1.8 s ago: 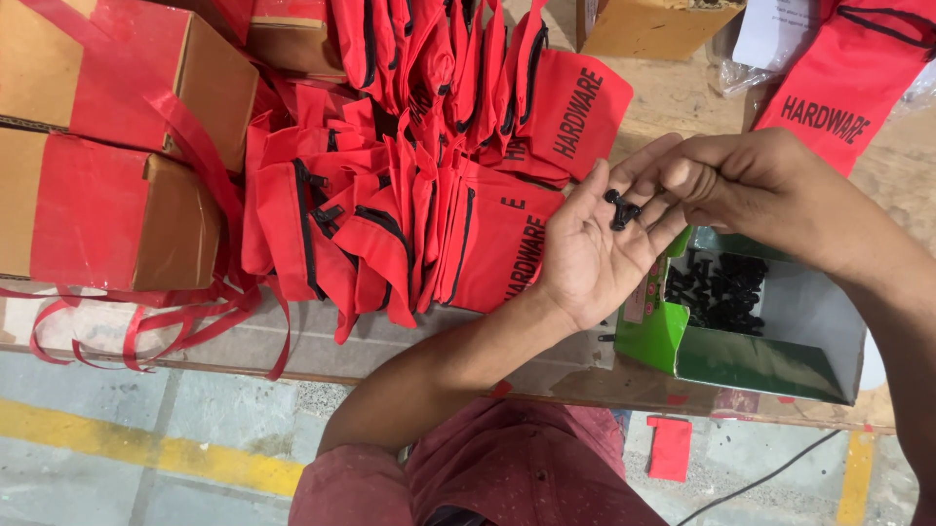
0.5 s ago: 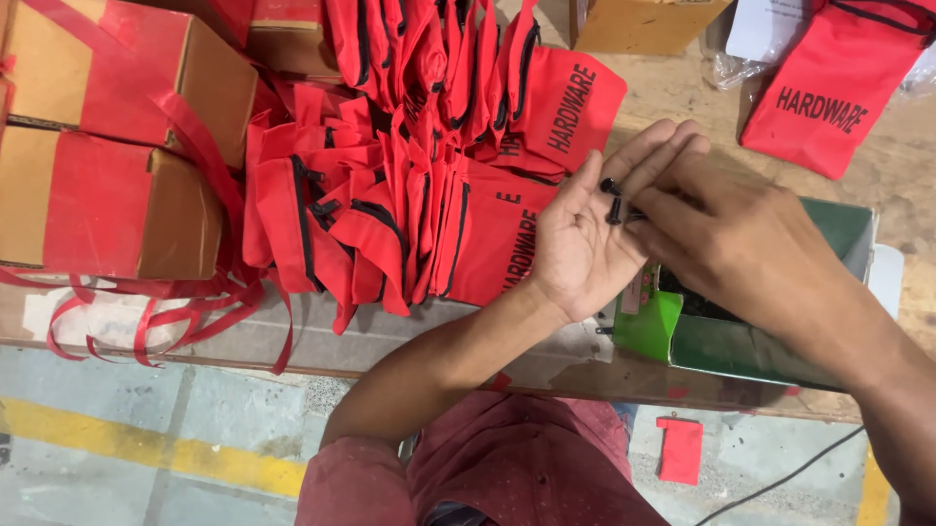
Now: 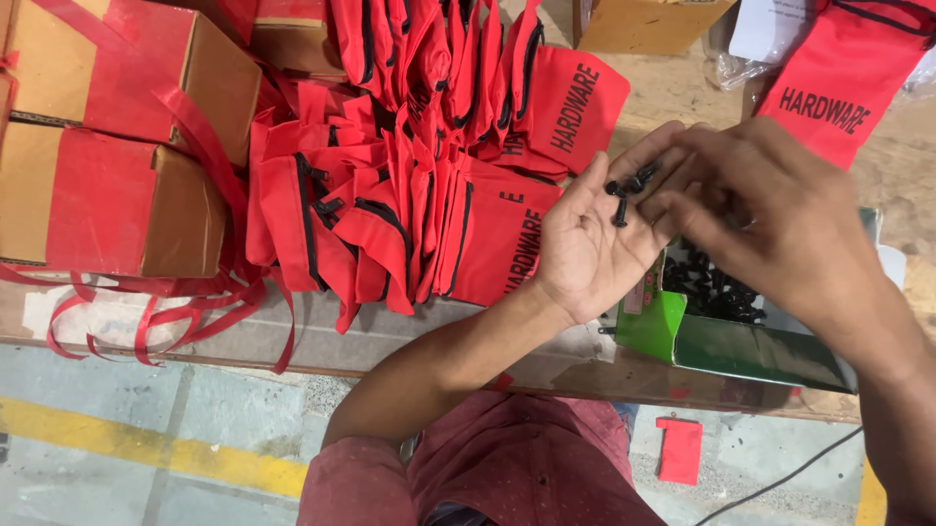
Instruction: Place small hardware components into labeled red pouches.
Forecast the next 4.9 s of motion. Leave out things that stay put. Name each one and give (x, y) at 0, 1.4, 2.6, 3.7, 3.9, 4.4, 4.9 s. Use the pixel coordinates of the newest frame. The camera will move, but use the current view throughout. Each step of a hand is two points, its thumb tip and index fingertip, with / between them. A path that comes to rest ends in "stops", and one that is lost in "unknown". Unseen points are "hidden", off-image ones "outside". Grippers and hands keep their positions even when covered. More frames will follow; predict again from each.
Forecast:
red HARDWARE zip pouch: (570, 105) (641, 88) (754, 98) (789, 74) (785, 51) (762, 56) (749, 71)
bunch of black screws: (627, 191) (882, 176) (842, 97) hidden hidden hidden hidden
left hand: (596, 153)/(670, 131) (635, 75)/(645, 21) (734, 126)/(724, 55) (777, 100)/(791, 42) (768, 90)/(777, 44) (758, 84)/(764, 41) (730, 76)/(730, 31)
right hand: (675, 205)/(687, 146) outside/(935, 130) (837, 85)/(787, 88) (743, 138)/(706, 118) (743, 92)/(716, 95) (731, 87)/(709, 77) (768, 105)/(735, 77)

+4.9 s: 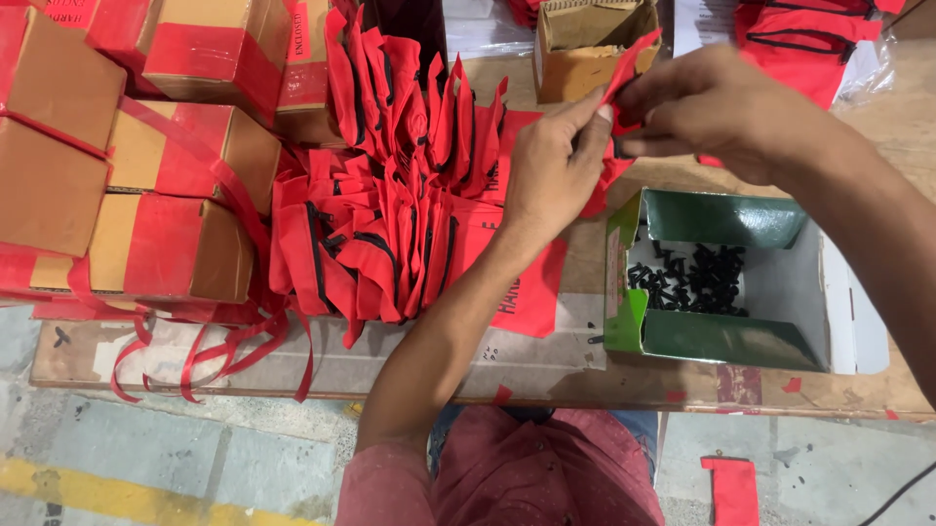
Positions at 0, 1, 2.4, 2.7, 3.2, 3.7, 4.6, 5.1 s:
red HARDWARE zip pouch: (620, 105) (786, 110) (737, 111) stops
bunch of black screws: hidden hidden hidden hidden hidden (674, 253) (567, 220) (560, 218)
left hand: (608, 110)/(605, 82) (629, 163)/(640, 148) (601, 198)/(607, 182) (602, 200)/(610, 185) (603, 202)/(612, 187) (573, 173)/(609, 167) (534, 184)/(586, 171) (521, 179)/(578, 151)
right hand: (650, 128)/(623, 113) (813, 91)/(821, 69) (691, 311)/(669, 285) (657, 338)/(595, 287) (670, 315)/(629, 288) (680, 260)/(665, 243) (576, 197)/(561, 182) (688, 237)/(667, 228)

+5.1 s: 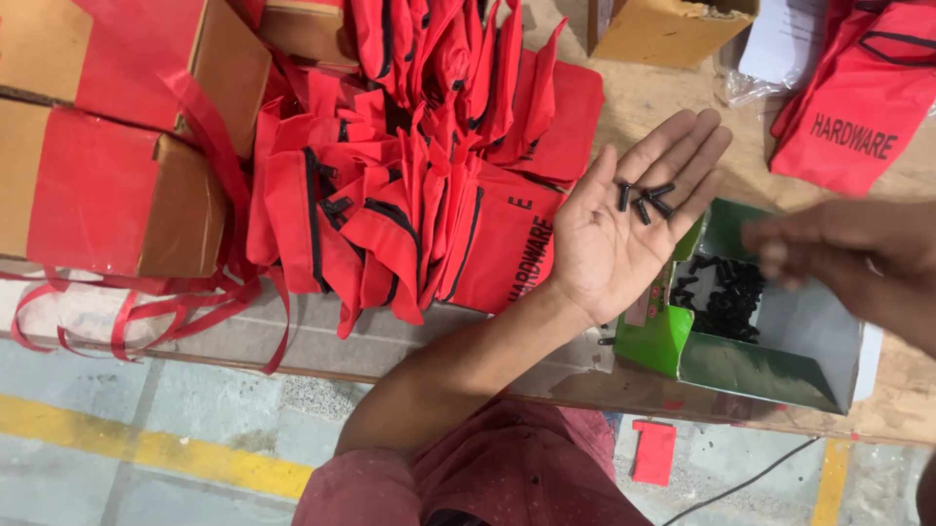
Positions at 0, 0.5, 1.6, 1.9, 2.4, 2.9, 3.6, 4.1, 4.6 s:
red HARDWARE zip pouch: (560, 117) (560, 117) (560, 117) (560, 117) (560, 117) (585, 99) (784, 181) (817, 157) (772, 177)
bunch of black screws: (643, 200) (658, 205) (660, 231) (685, 220) (771, 218) (863, 216) (862, 146) hidden hidden
left hand: (605, 141)/(687, 114) (621, 140)/(709, 110) (615, 170)/(693, 128) (635, 155)/(726, 104) (904, 197)/(896, 102) (535, 89)/(545, 49) (780, 181)/(807, 137) (792, 174)/(874, 101) (816, 161)/(858, 72)
right hand: (783, 244)/(756, 227) (762, 255)/(750, 211) (733, 227)/(719, 199) (835, 201)/(832, 155) outside/(870, 154) (912, 163)/(858, 153) (905, 110)/(862, 105) (835, 150)/(788, 140) (739, 153)/(716, 143)

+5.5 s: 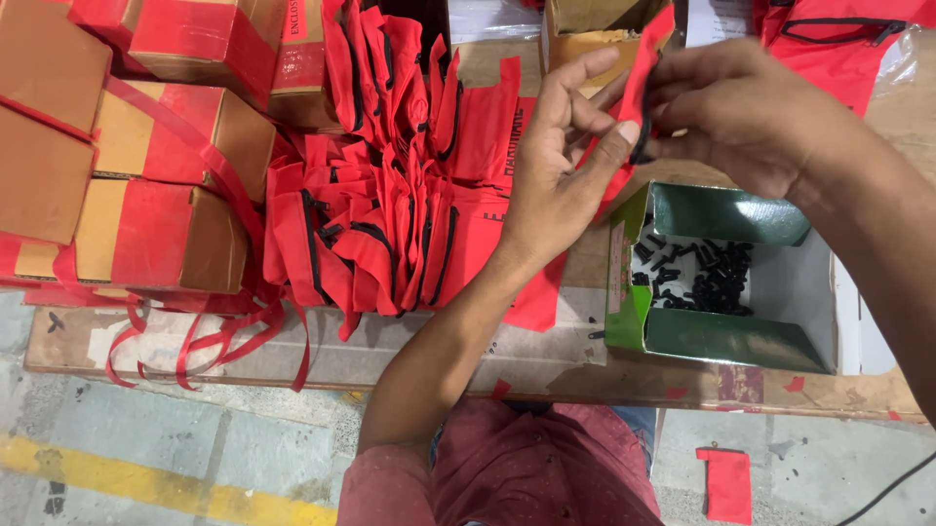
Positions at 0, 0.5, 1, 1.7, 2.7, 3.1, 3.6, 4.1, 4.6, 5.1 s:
red HARDWARE zip pouch: (629, 114) (805, 72) (819, 104) (798, 101) (787, 100) stops
bunch of black screws: hidden hidden hidden hidden hidden hidden (686, 241) (557, 232) (563, 229) (560, 223)
left hand: (637, 127)/(612, 61) (778, 40)/outside (645, 126)/(630, 72) (602, 208)/(593, 163) (555, 180)/(559, 158) (560, 185)/(564, 164) (565, 196)/(593, 188) (527, 193)/(574, 180) (528, 190)/(578, 175) (530, 184)/(583, 162)
right hand: (658, 120)/(627, 99) (762, 115)/(782, 64) (861, 91)/(864, 76) (765, 166)/(881, 92) (655, 329)/(627, 267) (639, 318)/(619, 289) (687, 257)/(675, 232) (588, 210)/(573, 187) (601, 186)/(586, 167) (735, 244)/(734, 209)

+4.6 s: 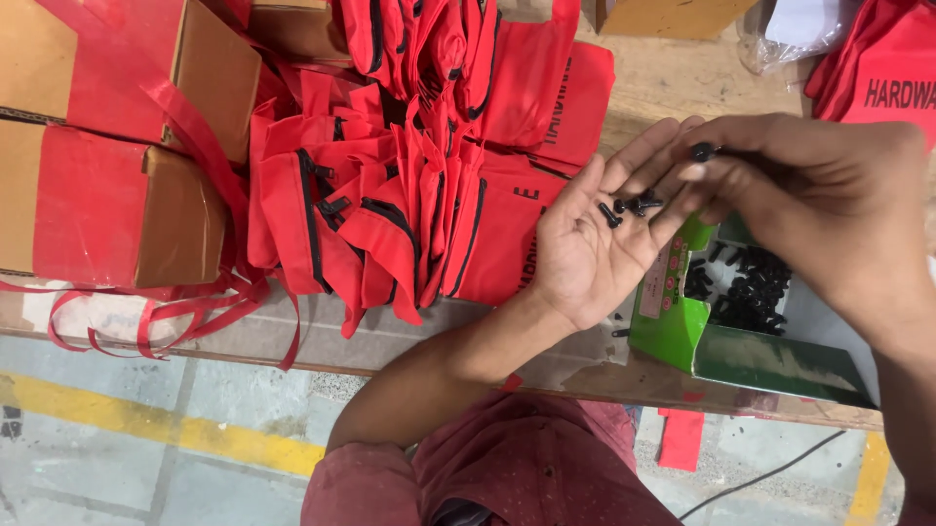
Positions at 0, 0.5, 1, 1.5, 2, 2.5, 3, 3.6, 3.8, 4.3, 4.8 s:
red HARDWARE zip pouch: (526, 82) (526, 82) (526, 82) (526, 82) (536, 29) (735, 5) (778, 53) (785, 40) (794, 52) (785, 108) (797, 78)
bunch of black screws: (629, 207) (633, 203) (864, 233) (878, 237) (870, 237) (906, 161) (875, 106) (847, 112) (839, 112) hidden hidden
left hand: (594, 152)/(661, 139) (604, 148)/(679, 125) (852, 154)/outside (803, 88)/(793, 29) (531, 80)/(538, 24) (713, 52)/outside (736, 127)/(789, 8) (756, 142)/(802, 16) (759, 146)/(819, 32) (789, 139)/(838, 71) (774, 122)/(826, 63)
right hand: (713, 168)/(694, 137) (825, 244)/(826, 199) outside/(878, 168) outside/(923, 171) outside/(918, 181) outside/(912, 110) outside/(873, 39) outside/(832, 49) outside/(826, 53) outside/(801, 49) outside/(861, 9)

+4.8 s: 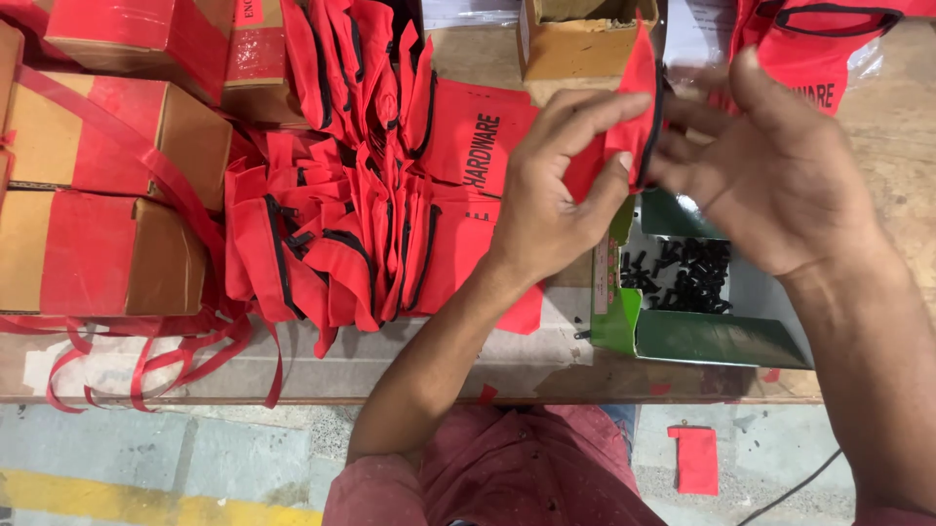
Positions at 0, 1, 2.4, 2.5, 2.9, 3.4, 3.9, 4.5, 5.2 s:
red HARDWARE zip pouch: (620, 124) (862, 129) (773, 132) stops
bunch of black screws: hidden hidden (628, 306) (649, 293) (588, 243) (580, 254) (586, 254) (584, 264) (586, 264)
left hand: (623, 157)/(638, 111) (605, 196)/(605, 112) (591, 202)/(611, 167) (576, 192)/(619, 175) (550, 194)/(621, 181) (529, 194)/(607, 164) stops
right hand: (767, 57)/(668, 69) (917, 112)/(922, 98) (649, 320)/(630, 294) (670, 308)/(652, 279) (607, 248)/(593, 219) (663, 232)/(648, 205) (672, 287)/(659, 244) (611, 288)/(608, 256) (605, 291)/(608, 258)

